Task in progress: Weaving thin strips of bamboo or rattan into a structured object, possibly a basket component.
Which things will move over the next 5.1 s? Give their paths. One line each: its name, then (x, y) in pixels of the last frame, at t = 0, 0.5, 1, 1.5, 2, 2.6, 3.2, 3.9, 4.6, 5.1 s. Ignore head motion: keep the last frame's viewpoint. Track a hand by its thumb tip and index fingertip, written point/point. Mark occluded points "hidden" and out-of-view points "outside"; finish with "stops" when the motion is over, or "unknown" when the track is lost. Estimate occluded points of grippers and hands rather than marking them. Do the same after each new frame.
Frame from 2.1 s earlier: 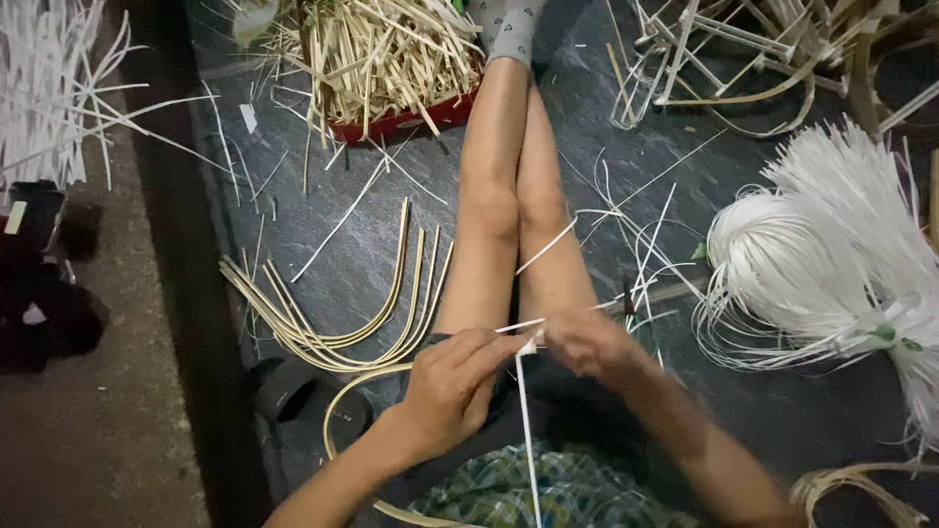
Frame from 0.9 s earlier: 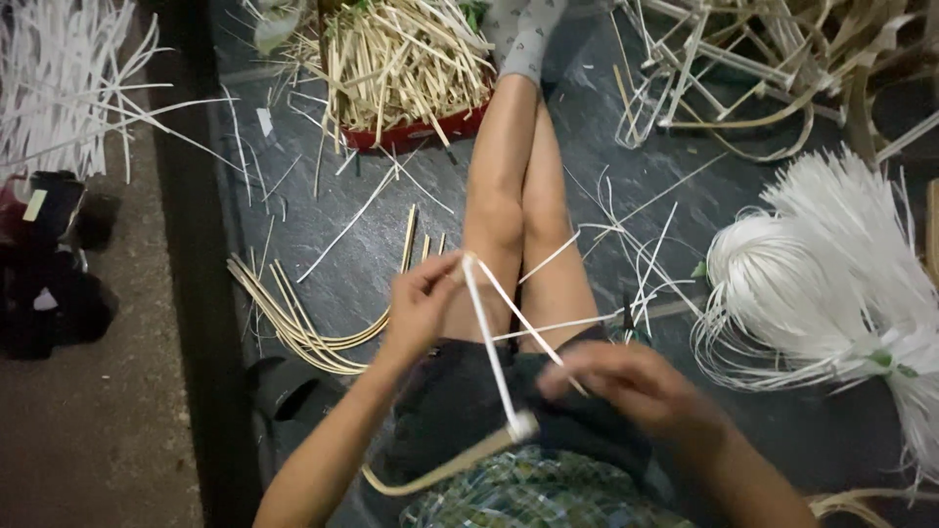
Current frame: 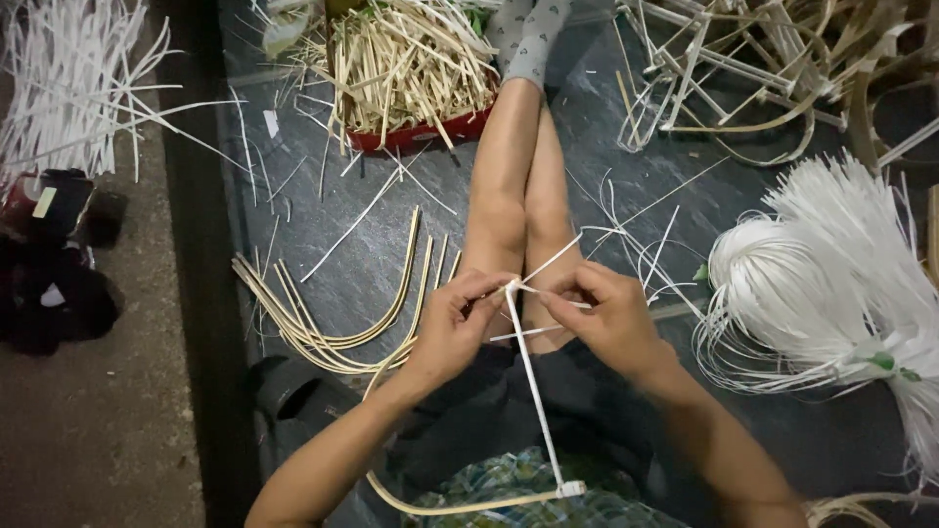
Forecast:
U-shaped bamboo frame with white-wrapped crossbar: (469, 418) (470, 430) (491, 401) (397, 374) (496, 468) (461, 465) (352, 204) (392, 194) (457, 200) (405, 201)
green-handled scissors: (638, 331) (638, 331) (638, 331) (638, 331) (638, 331) (638, 331) (633, 341) (628, 348) (605, 384) (585, 356)
white binding strip: (550, 296) (530, 305) (580, 249) (546, 302) (474, 339) (501, 352) (441, 246) (440, 213) (530, 266) (545, 233)
left hand: (503, 293)/(514, 279) (516, 312)/(528, 298) (530, 303)/(541, 291) (517, 309)/(533, 297) (541, 384)/(551, 391) (567, 405)/(590, 394) (386, 224)/(408, 208) (465, 227)/(464, 189) (533, 279)/(541, 272) (484, 274)/(495, 262)
right hand: (547, 300)/(549, 290) (540, 315)/(539, 286) (659, 226)/(656, 225) (585, 324)/(579, 343) (552, 362)/(538, 349) (459, 250)/(467, 238) (591, 253)/(576, 239) (627, 374)/(648, 357) (587, 382)/(588, 343) (576, 351)/(571, 337)

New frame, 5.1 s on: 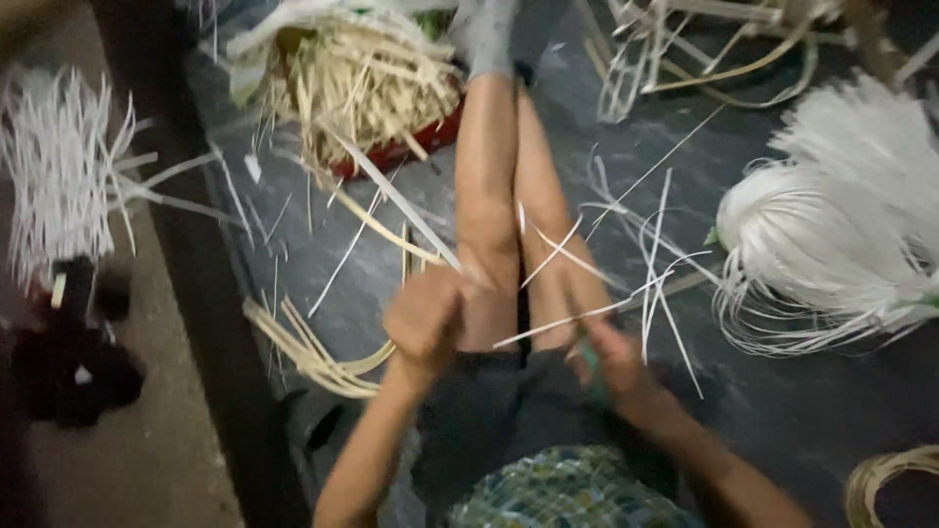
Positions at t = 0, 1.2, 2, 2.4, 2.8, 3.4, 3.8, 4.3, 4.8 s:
U-shaped bamboo frame with white-wrapped crossbar: (389, 220) (287, 237) stops
green-handled scissors: (587, 349) (665, 362) stops
curved bamboo strip: hidden (239, 303) (267, 267) (296, 294) (317, 289) (362, 277) (407, 249) (393, 262) (437, 272)
short straight bamboo stick: hidden hidden (363, 168) (371, 288) (385, 281) (420, 304) (484, 360) (464, 328) (487, 345)
white binding strip: hidden hidden hidden hidden hidden hidden hidden (740, 314) (687, 309)
left hand: (457, 293)/(462, 282) (217, 305)/(187, 290) (298, 321)/(284, 291) (382, 334)/(370, 311) (421, 343)/(412, 325) (449, 362)/(443, 343) (474, 362)/(470, 355) (462, 336)/(454, 326) (482, 351)/(481, 342)
right hand: (577, 347)/(571, 331) (446, 219)/(449, 207) (389, 198)/(375, 194) (414, 298)/(404, 288) (435, 338)/(422, 309) (457, 347)/(451, 327) (508, 358)/(502, 344) (730, 319)/(746, 316) (555, 309)/(546, 286)

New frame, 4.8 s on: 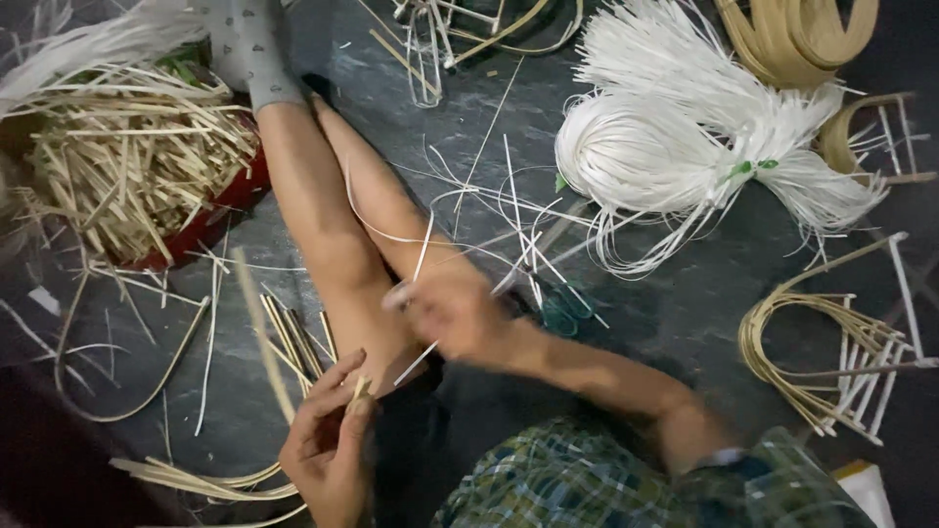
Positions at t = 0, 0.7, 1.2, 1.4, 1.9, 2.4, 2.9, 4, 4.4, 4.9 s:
curved bamboo strip: (267, 345) (37, 494) (219, 448) (201, 466) (241, 442) (240, 440) (236, 441) (195, 475) (216, 463) (200, 471)
short straight bamboo stick: (361, 389) (191, 458) (409, 417) (328, 418) (333, 406) (334, 413) (322, 411) (333, 412) (343, 415) (340, 402)
white binding strip: (528, 261) (445, 349) (364, 391) (385, 395) (380, 397) (375, 398) (365, 385) (354, 397) (344, 412) (375, 395)
left hand: (358, 398)/(354, 389) (202, 473)/(191, 462) (405, 429)/(406, 416) (338, 435)/(328, 424) (342, 420)/(333, 403) (342, 426)/(333, 405) (338, 427)/(325, 408) (343, 426)/(336, 411) (346, 423)/(342, 416) (333, 417)/(334, 402)
right hand: (414, 316)/(394, 300) (608, 260)/(616, 252) (366, 396)/(354, 401) (356, 368)/(338, 372) (354, 392)/(351, 388) (350, 399)/(347, 393) (335, 401)/(329, 393) (330, 411)/(309, 409) (359, 404)/(341, 397) (389, 418)/(408, 409)

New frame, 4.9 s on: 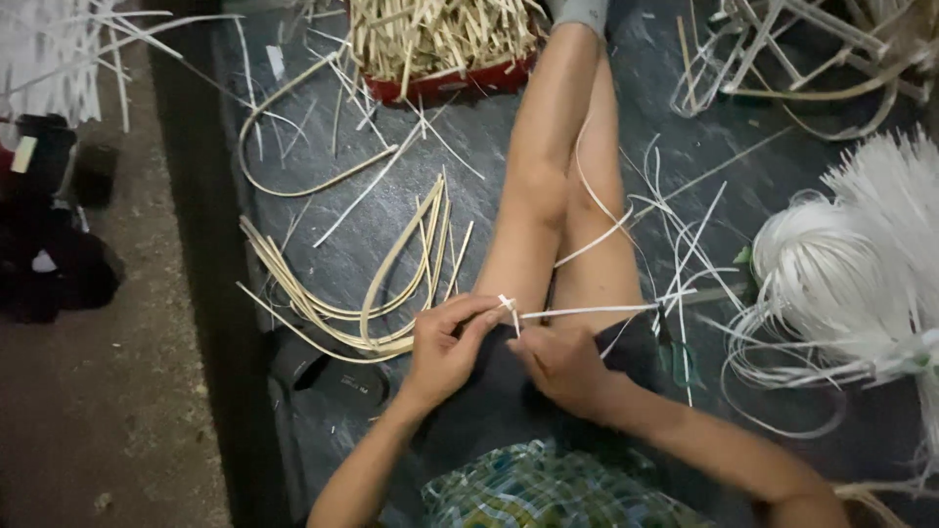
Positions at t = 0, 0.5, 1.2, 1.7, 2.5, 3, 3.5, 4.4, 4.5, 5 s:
curved bamboo strip: (381, 271) (383, 261) (344, 261) (362, 248) (302, 319) (401, 206) (552, 172) (565, 175) (562, 182) (545, 192)
short straight bamboo stick: (508, 307) (530, 325) (516, 309) (545, 333) (528, 337) (526, 276) (539, 84) (633, 189) (654, 202) (569, 237)
white binding strip: (516, 323) (523, 301) (515, 333) (579, 361) (538, 307) (702, 204) (584, 197) (529, 301) (527, 298) (543, 217)
left hand: (495, 313)/(502, 303) (512, 342)/(522, 323) (497, 327)/(505, 307) (539, 350)/(527, 330) (464, 399)/(476, 359) (357, 307)/(347, 288) (461, 178)/(462, 166) (501, 296)/(508, 275) (503, 299)/(510, 283) (481, 285)/(484, 267)
right hand: (514, 349)/(534, 355) (524, 275)/(524, 294) (527, 356)/(523, 363) (548, 337)/(545, 342) (563, 315)/(563, 283) (782, 203)/(766, 195) (932, 277)/(925, 259) (537, 287)/(537, 262) (523, 287)/(522, 264) (630, 176)/(618, 151)

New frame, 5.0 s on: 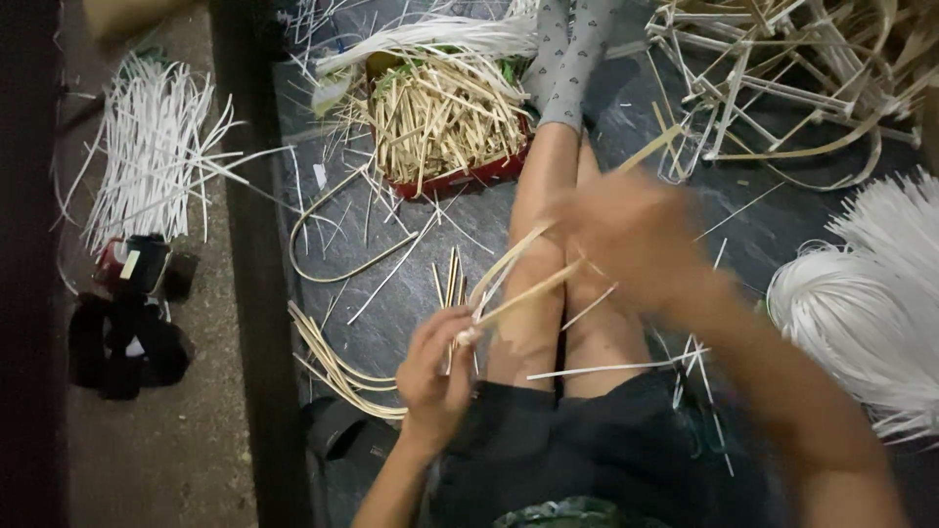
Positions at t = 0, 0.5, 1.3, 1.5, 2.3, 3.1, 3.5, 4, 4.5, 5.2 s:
curved bamboo strip: (514, 252) (539, 211) (511, 248) (522, 240) (534, 223) (530, 234) (522, 238) (547, 220) (491, 191) (583, 332)
short straight bamboo stick: (540, 287) (525, 245) (531, 272) (535, 262) (546, 263) (575, 251) (611, 258) (558, 225) (581, 202) (688, 414)
white binding strip: (506, 271) (491, 336) (511, 253) (531, 291) (482, 290) (478, 332) (496, 293) (477, 281) (520, 290) (573, 318)
left hand: (470, 337)/(468, 320) (471, 335)/(473, 319) (461, 330)/(460, 308) (461, 326)/(461, 309) (471, 325)/(469, 309) (480, 338)/(480, 317) (491, 327)/(486, 305) (473, 288)/(468, 274) (492, 286)/(498, 262) (534, 394)/(547, 376)
right hand: (572, 231)/(558, 212) (506, 353)/(502, 336) (567, 211)/(568, 196) (596, 251)/(590, 224) (499, 268)/(507, 257) (486, 314)/(484, 296) (492, 286)/(502, 275) (624, 263)/(627, 228) (542, 316)/(533, 309) (592, 260)/(583, 270)

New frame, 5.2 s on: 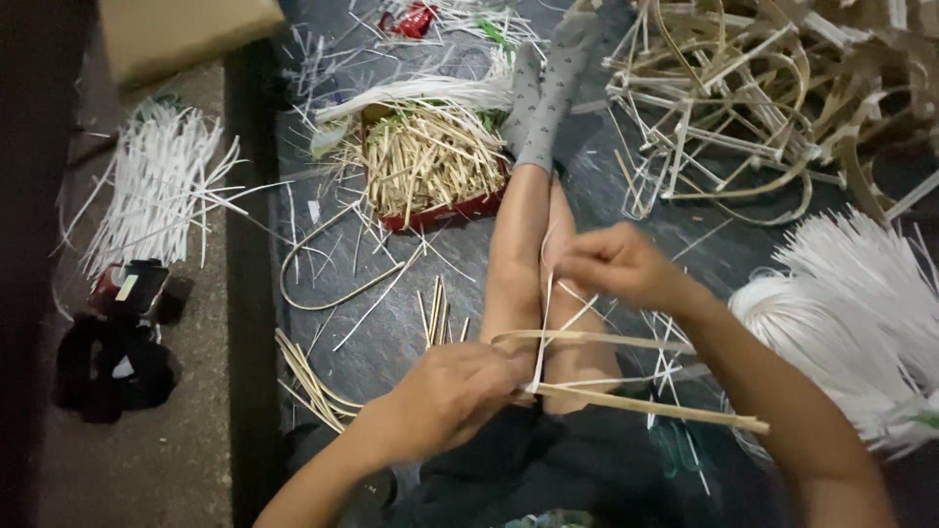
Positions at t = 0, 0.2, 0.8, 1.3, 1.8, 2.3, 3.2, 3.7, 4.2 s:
curved bamboo strip: (550, 336) (555, 319) (517, 293) (532, 291) (538, 284) (554, 262) (489, 264) (475, 262) (499, 237)
short straight bamboo stick: (646, 406) (636, 356) (638, 368) (647, 367) (637, 340) (618, 324) (540, 337) (533, 348) (550, 251)
white binding strip: (544, 330) (530, 314) (531, 322) (541, 320) (547, 320) (524, 348) (493, 404) (523, 324) hidden
left hand: (506, 396)/(518, 377) (499, 381)/(508, 362) (485, 392)/(497, 362) (497, 390)/(507, 367) (498, 382)/(510, 362) (496, 372)/(508, 354) (455, 381)/(470, 338) (447, 374)/(454, 351) (473, 306)/(473, 287)
right hand: (559, 275)/(552, 286) (547, 265)/(541, 280) (561, 270)/(554, 284) (575, 269)/(566, 274) (576, 300)/(568, 306) (576, 352)/(560, 348) (514, 451)/(522, 472) (600, 286)/(592, 301) unknown

